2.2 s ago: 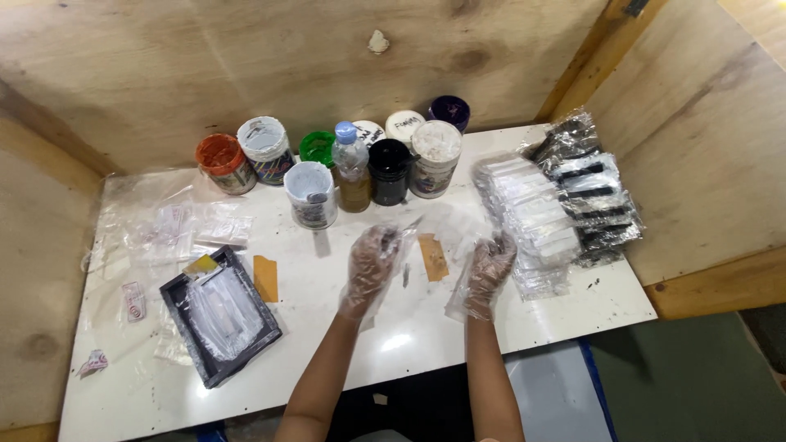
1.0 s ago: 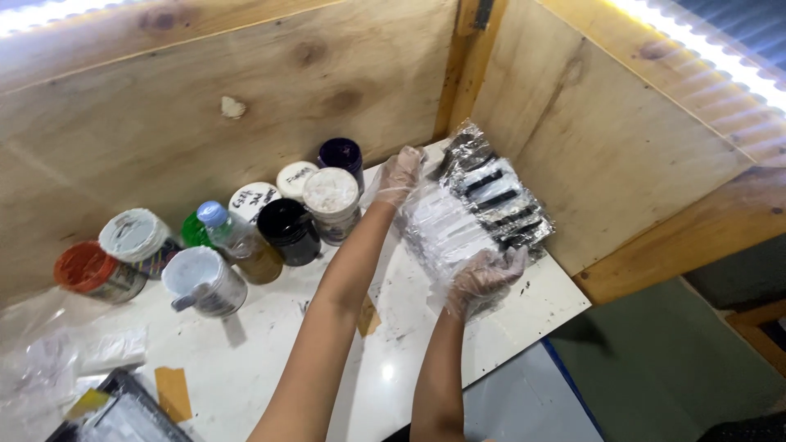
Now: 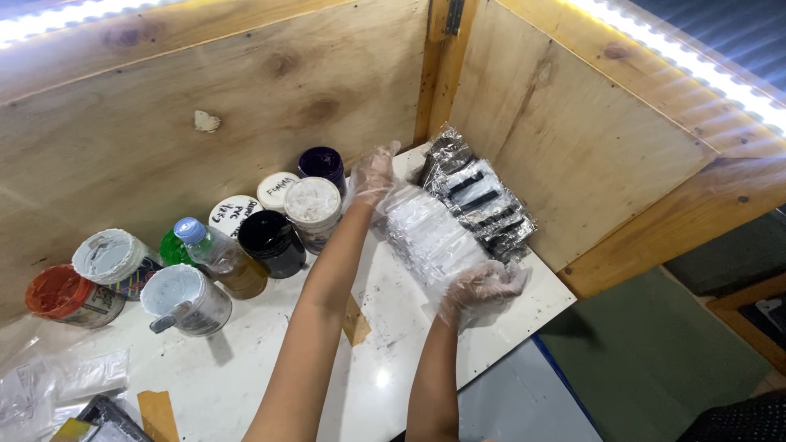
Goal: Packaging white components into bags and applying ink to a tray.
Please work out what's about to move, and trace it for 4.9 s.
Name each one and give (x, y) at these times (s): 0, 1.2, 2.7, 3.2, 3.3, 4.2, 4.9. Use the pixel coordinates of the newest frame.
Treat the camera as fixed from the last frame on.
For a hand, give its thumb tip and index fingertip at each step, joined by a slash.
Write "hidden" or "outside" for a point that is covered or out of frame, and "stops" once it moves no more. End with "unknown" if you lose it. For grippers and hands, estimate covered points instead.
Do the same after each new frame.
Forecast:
black screen-printing frame with white ink: (102, 426) outside (334, 342) (380, 300) stops
small yellow squeegee: (71, 431) outside (324, 291) (364, 257) stops
strip of clear bags with white print: (427, 233) (426, 250) stops
left hand: (390, 159)/(390, 158) outside (311, 382)/(297, 369) (354, 332)/(333, 314) (334, 323)/(318, 306) (145, 427)/(170, 354) (330, 340)/(293, 336)
right hand: (500, 268)/(516, 265) (357, 267)/(349, 252) (404, 246)/(407, 235) (416, 245)/(420, 233) (397, 249)/(397, 237) outside/(256, 436) (304, 309)/(275, 279)

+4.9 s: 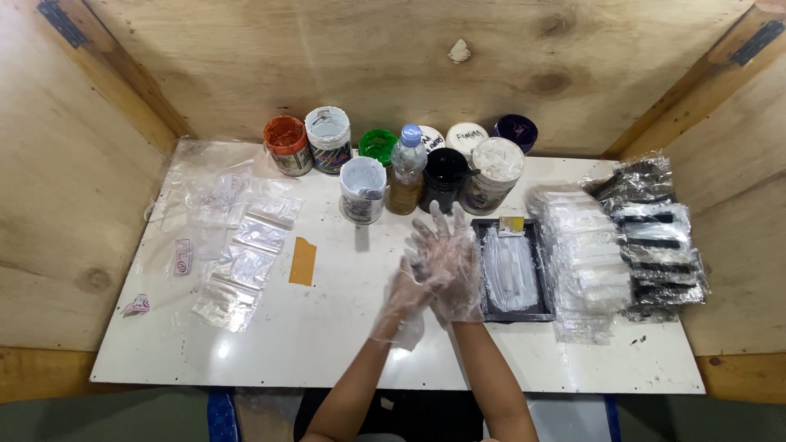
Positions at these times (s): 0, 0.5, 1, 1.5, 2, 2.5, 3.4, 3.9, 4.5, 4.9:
strip of clear zip bags: hidden hidden hidden hidden (252, 251) (250, 253) (393, 261) (391, 262) (482, 227) (459, 238)
strip of clear zip bags: hidden hidden hidden hidden hidden (239, 255) (379, 258) (376, 257) (292, 231) (239, 263)
left hand: (454, 278)/(418, 258) (443, 293)/(457, 301) (439, 305)/(445, 308) (359, 252)/(349, 251) (288, 242)/(282, 247) (276, 238)/(274, 237) (392, 257)/(378, 259) (387, 256)/(377, 256) (292, 230)/(291, 240) (280, 247)/(220, 260)
right hand: (474, 238)/(458, 202) (486, 245)/(491, 203) (447, 236)/(457, 216) (470, 226)/(463, 236) (465, 225)/(456, 228) (463, 227)/(458, 222) (410, 256)/(447, 216) (411, 263)/(437, 213) (492, 227)/(524, 217) (471, 227)/(510, 209)

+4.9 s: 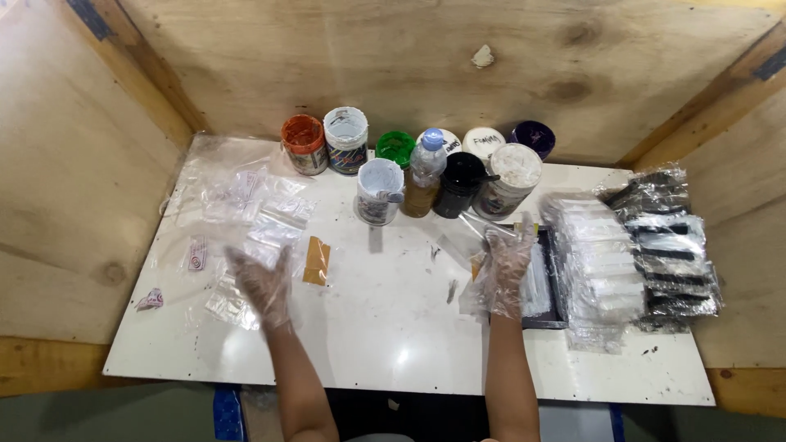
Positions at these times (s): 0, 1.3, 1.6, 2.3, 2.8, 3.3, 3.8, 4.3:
strip of clear zip bags: (473, 241) (394, 281) (393, 276) (394, 289) stops
left hand: (293, 245)/(233, 255) (348, 235)/(343, 238) (326, 263)/(323, 264) (340, 293)/(317, 265) (326, 277)/(308, 266) (311, 260)/(308, 269) (276, 246)/(277, 257) (257, 230)/(204, 248)
right hand: (485, 230)/(525, 213) (434, 302)/(437, 239) (457, 273)/(476, 223) (453, 283)/(461, 252) (450, 282)/(463, 252) (450, 284)/(462, 246) (446, 289)/(460, 276) (448, 284)/(458, 269)

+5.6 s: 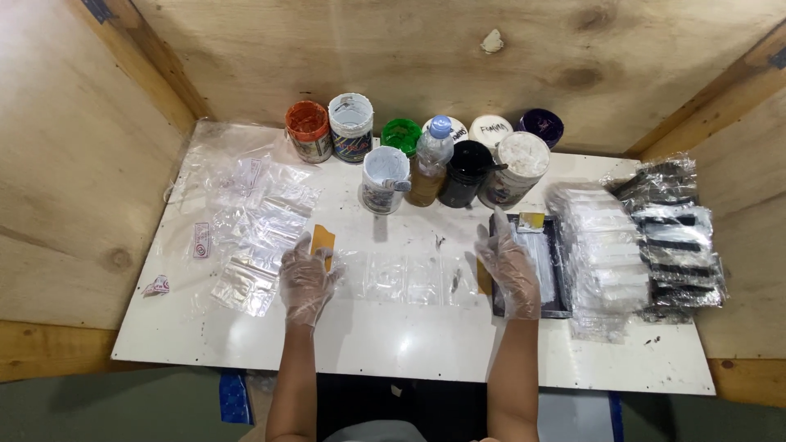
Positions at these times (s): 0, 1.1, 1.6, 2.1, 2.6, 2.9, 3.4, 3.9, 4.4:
black screen-printing frame with white ink: (529, 265) (529, 265) (529, 265) (526, 264) (482, 265) (464, 273) (462, 280) stops
small yellow squeegee: (531, 221) (531, 221) (531, 221) (533, 221) (488, 217) (467, 225) (466, 235) stops
left hand: (344, 268)/(330, 253) (355, 274)/(347, 259) (472, 300)/(459, 264) (518, 321)/(495, 290) (464, 325)/(455, 290) (443, 335)/(432, 300) (444, 339)/(432, 305) (441, 338)/(431, 305) (448, 334)/(429, 289)
right hand: (473, 250)/(489, 216) (451, 245)/(461, 230) (565, 262)/(616, 245) (558, 277)/(607, 259) (515, 275)/(566, 259) (493, 284)/(537, 270) (493, 291)/(531, 280) (494, 294)/(528, 277) (525, 279)/(544, 264)

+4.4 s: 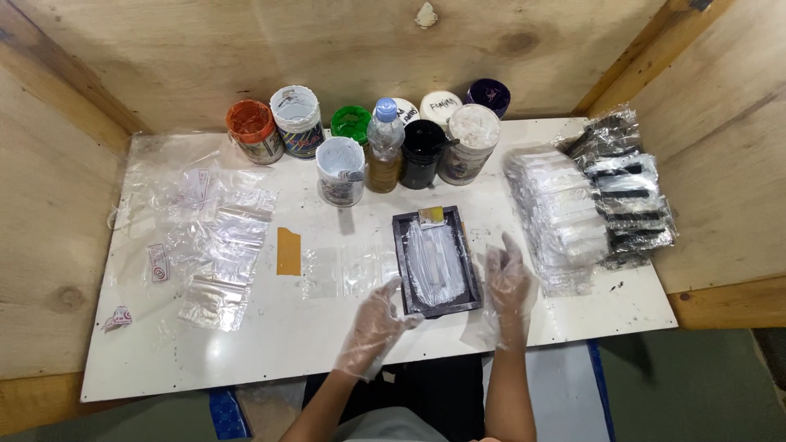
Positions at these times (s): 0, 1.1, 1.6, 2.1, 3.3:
small yellow squeegee: (431, 216) (431, 247) (441, 285) (439, 235) (439, 260)
left hand: (424, 317)/(401, 276) (395, 273)/(409, 245) (399, 265)/(419, 243) (375, 250)/(397, 236) (379, 249)/(406, 235)
right hand: (491, 251)/(507, 234) (439, 248)/(444, 253) (460, 285)/(462, 277) (439, 245)/(426, 243) (435, 259)/(440, 271)

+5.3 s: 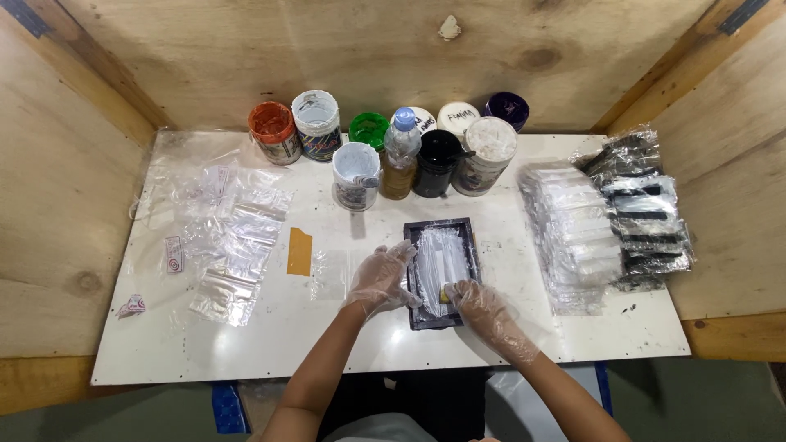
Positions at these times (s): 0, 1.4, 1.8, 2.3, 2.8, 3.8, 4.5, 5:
black screen-printing frame with white ink: (443, 273) (443, 273) (443, 273) (443, 273) (443, 275) (506, 263) (408, 271) (406, 272)
small yellow squeegee: (447, 293) (434, 226) (436, 226) (436, 226) (436, 226) (512, 210) (403, 222) (401, 225)
left hand: (382, 253)/(408, 246) (414, 309)/(414, 255) (412, 305)/(416, 253) (424, 305)/(405, 248) (408, 287)/(406, 262) (378, 263)/(384, 245) (385, 293)/(367, 273) (379, 297)/(373, 271)
right hand: (442, 292)/(455, 298) (439, 226)/(441, 216) (457, 227)/(458, 216) (479, 273)/(485, 261) (470, 283)/(476, 278) (531, 277)/(541, 272) (432, 280)/(445, 277) (426, 277)/(443, 278)

